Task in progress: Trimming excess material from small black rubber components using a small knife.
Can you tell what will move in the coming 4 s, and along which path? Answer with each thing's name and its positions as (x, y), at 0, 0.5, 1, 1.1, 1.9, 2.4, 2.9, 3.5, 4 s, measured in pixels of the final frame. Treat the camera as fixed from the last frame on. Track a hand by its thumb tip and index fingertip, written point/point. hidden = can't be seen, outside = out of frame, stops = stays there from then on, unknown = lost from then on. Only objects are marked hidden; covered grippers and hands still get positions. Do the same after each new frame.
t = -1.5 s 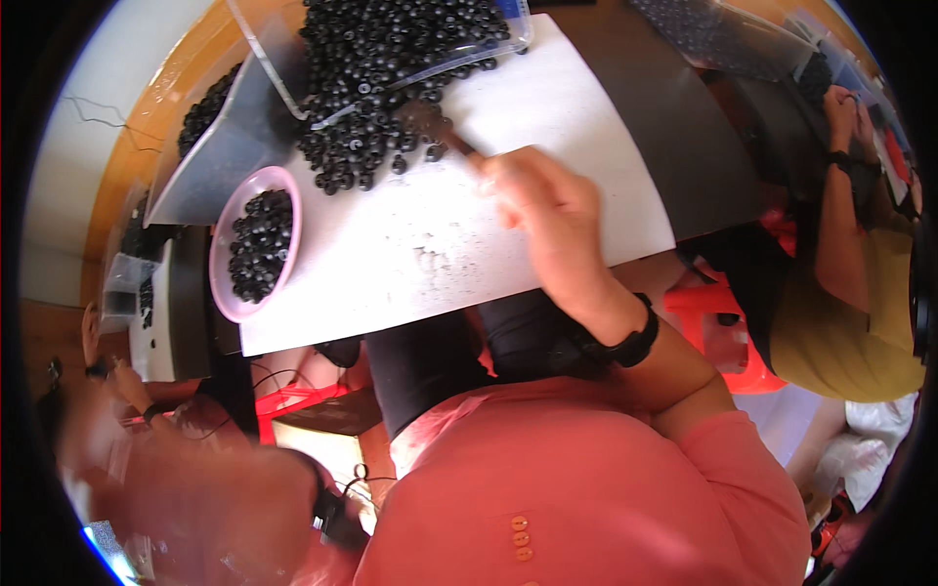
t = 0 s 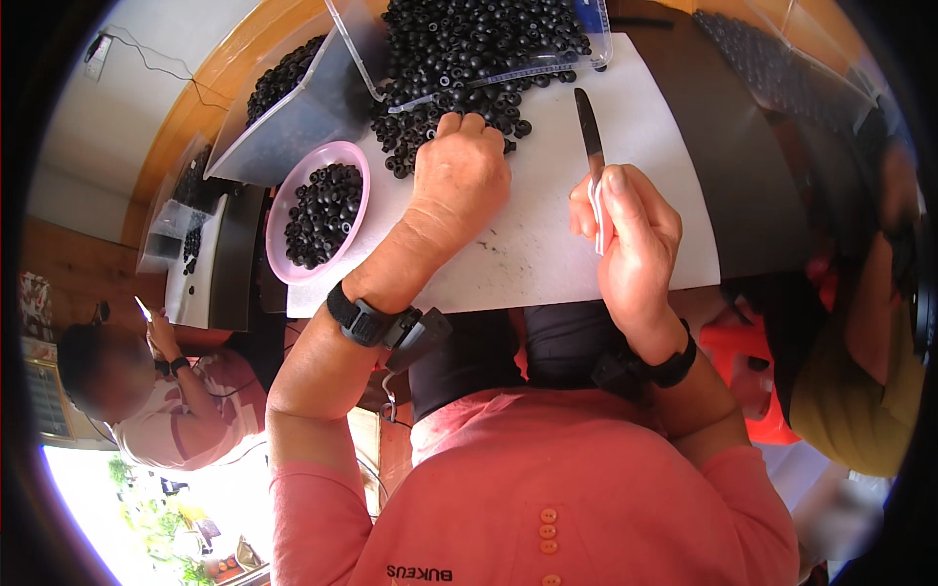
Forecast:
small knife with pale pink handle: (595, 161) (568, 167) (500, 184) (498, 182) (495, 191) (494, 198) (497, 197) (500, 189) (519, 181)
small black rubber cap: hidden (484, 170) (466, 197) (470, 198) (483, 209) (484, 213) (477, 203) (496, 212) (453, 210)
left hand: (500, 162)/(486, 154) (480, 178)/(483, 168) (451, 195)/(471, 188) (454, 197)/(474, 190) (468, 207)/(483, 203) (468, 208)/(482, 203) (465, 198)/(484, 190) (483, 213)/(495, 200) (440, 215)/(452, 199)
right hand: (616, 165)/(591, 209) (598, 170)/(573, 202) (508, 193)/(527, 195) (505, 190)/(524, 192) (503, 199)/(521, 198) (502, 206)/(519, 208) (503, 219)/(516, 220) (502, 203)/(524, 200) (513, 202)/(535, 207)

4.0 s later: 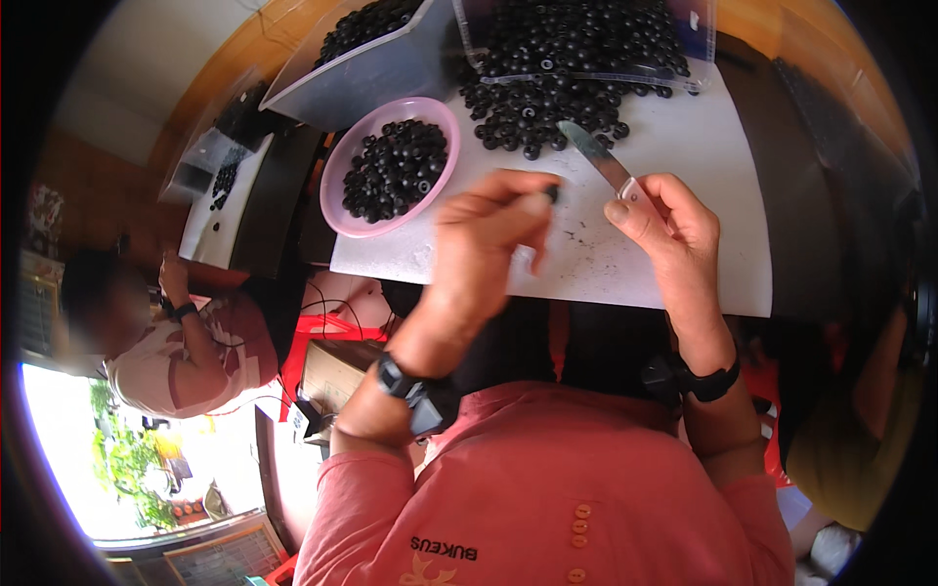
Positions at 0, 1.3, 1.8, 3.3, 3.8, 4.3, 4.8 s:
small knife with pale pink handle: (621, 182) (693, 173) (673, 167) (596, 179) (599, 180) (600, 187) (617, 198)
small black rubber cap: (604, 141) (593, 148) (588, 161) (585, 193) (591, 200) (593, 200) (604, 215)
left hand: (538, 195)/(551, 182) (584, 164)/(586, 147) (573, 155)/(587, 156) (570, 187)/(583, 189) (573, 193)/(586, 192) (573, 190)/(586, 191) (585, 205)/(600, 206)
right hand: (614, 201)/(629, 210) (676, 192)/(676, 189) (658, 181)/(662, 192) (615, 182)/(625, 207) (616, 183)/(624, 208) (614, 192)/(626, 212) (614, 221)/(624, 205)

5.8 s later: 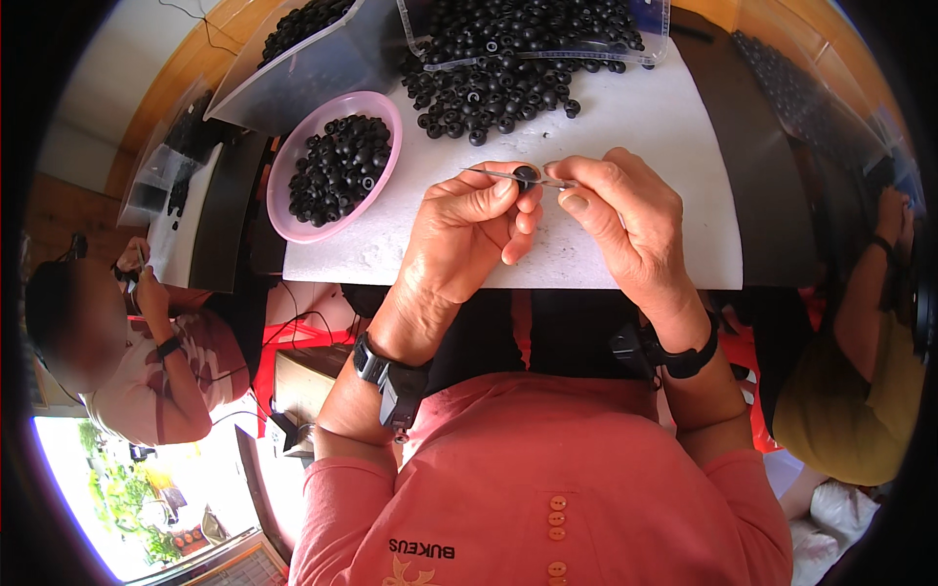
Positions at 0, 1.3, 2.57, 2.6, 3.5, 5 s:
small knife with pale pink handle: (548, 182) (563, 167) (597, 169) (584, 179) (679, 140) (639, 137)
small black rubber cap: (572, 107) (572, 107) (572, 107) (572, 107) (572, 107) (561, 153)
left hand: (501, 173)/(532, 174) (505, 183)/(527, 186) (509, 192)/(529, 187) (508, 190)/(528, 185) (366, 154)/(364, 126) (552, 163)/(553, 145)
right hand: (560, 196)/(567, 172) (579, 180)/(587, 149) (573, 186)/(585, 153) (567, 197)/(576, 161) (664, 151)/(642, 137) (647, 142)/(627, 153)

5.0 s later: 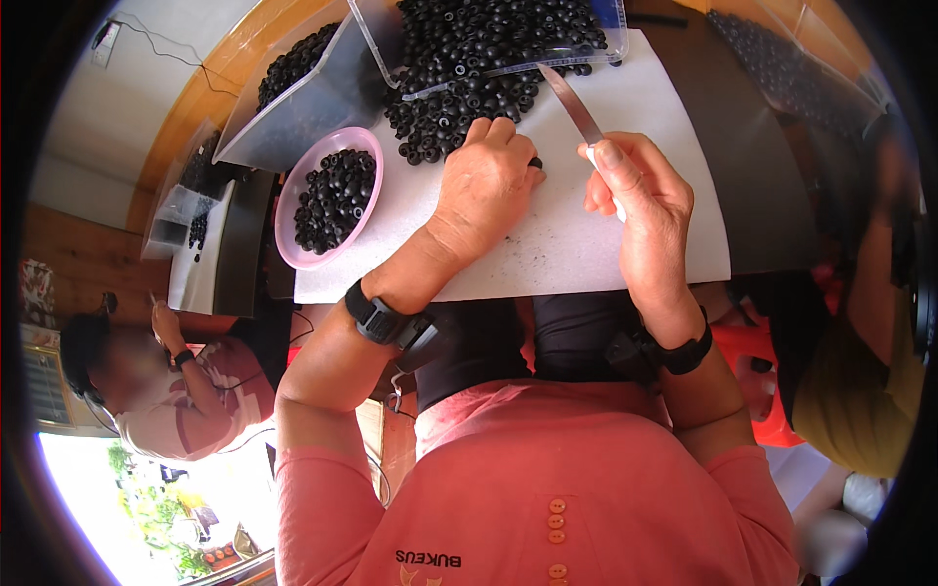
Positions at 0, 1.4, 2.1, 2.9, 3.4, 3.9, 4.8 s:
small knife with pale pink handle: (594, 139) (519, 222) (516, 227) (510, 185) (510, 191) (508, 196) (528, 175)
small black rubber cap: (535, 164) (505, 207) (502, 213) (505, 210) (505, 211) (505, 214) (519, 205)
left hand: (529, 175)/(527, 157) (493, 212)/(514, 203) (487, 220)/(509, 211) (491, 209)/(502, 199) (493, 208)/(505, 202) (493, 210)/(508, 203) (509, 205)/(523, 194)
right hand: (599, 144)/(586, 157) (528, 233)/(540, 204) (521, 239)/(536, 210) (522, 189)/(542, 212) (524, 188)/(547, 216) (520, 193)/(541, 214) (527, 194)/(554, 209)

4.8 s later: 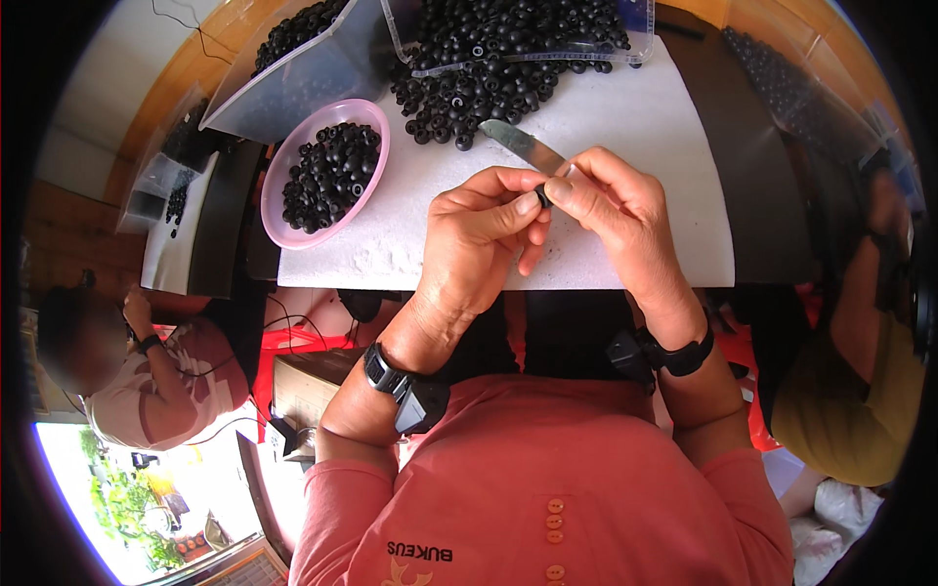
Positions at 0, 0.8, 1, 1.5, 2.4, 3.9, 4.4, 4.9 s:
small knife with pale pink handle: (554, 164) (600, 151) (596, 155) (593, 156) (584, 160) (536, 185) (568, 164) (544, 179)
small black rubber cap: (465, 142) (461, 142) (460, 143) (455, 159) hidden (530, 201) (527, 187) (536, 199)
left hand: (531, 194)/(545, 184) (458, 140)/(452, 127) (453, 144)/(454, 133) (468, 166)/(456, 159) (445, 167)/(449, 153) (516, 197)/(532, 192) (516, 183)/(535, 176) (523, 194)/(535, 188)
right hand: (553, 184)/(575, 203) (587, 177)/(596, 180) (582, 183)/(596, 185) (579, 183)/(593, 185) (572, 189)/(588, 187) (556, 184)/(571, 211) (585, 165)/(575, 191) (562, 178)/(563, 203)

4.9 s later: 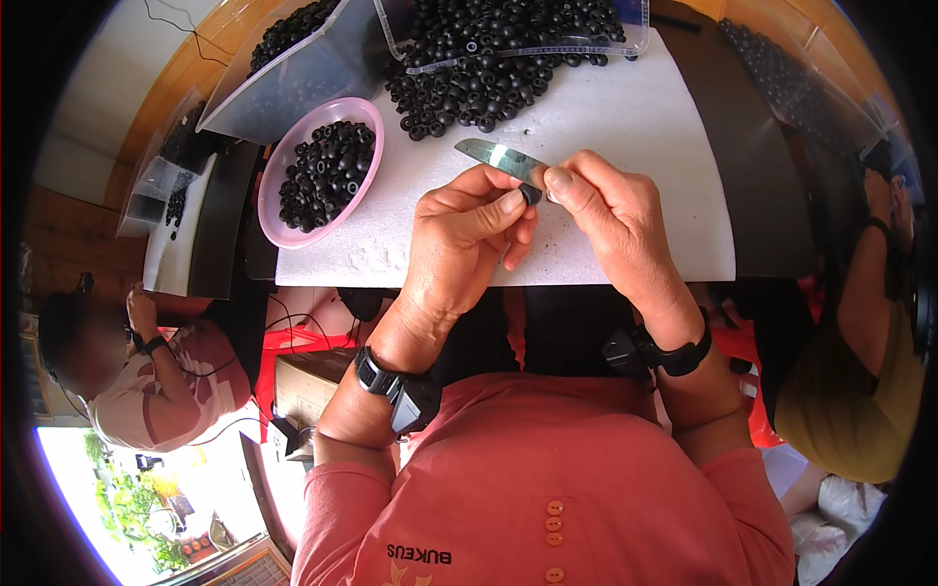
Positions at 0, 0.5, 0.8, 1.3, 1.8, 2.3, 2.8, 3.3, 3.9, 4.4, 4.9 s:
small knife with pale pink handle: (536, 173) (534, 176) (534, 177) (568, 156) (558, 162) (608, 143) (612, 144) (602, 148) (588, 149) (553, 190) (536, 167)
small black rubber cap: (529, 193) (528, 196) (528, 197) (523, 171) (555, 213) hidden hidden hidden hidden hidden hidden
small black rubber cap: (487, 125) (487, 125) (487, 125) (487, 125) (487, 125) (487, 125) (488, 136) (472, 150) (483, 155) (546, 208) (506, 189)
left hand: (515, 188)/(527, 182) (513, 192)/(524, 185) (512, 190)/(526, 184) (511, 167)/(529, 159) (537, 209)/(548, 197) (361, 158)/(358, 135) (470, 145)/(489, 128) (480, 163)/(464, 148) (473, 162)/(478, 153) (531, 201)/(538, 201) (492, 189)/(510, 177)
right hand: (553, 171)/(557, 196) (553, 175)/(561, 202) (552, 177)/(560, 204) (578, 167)/(577, 189) (559, 184)/(574, 197) (581, 177)/(606, 192) (586, 178)/(607, 185) (576, 176)/(597, 186) (566, 188)/(586, 185) (549, 220)/(554, 188) (557, 167)/(566, 189)

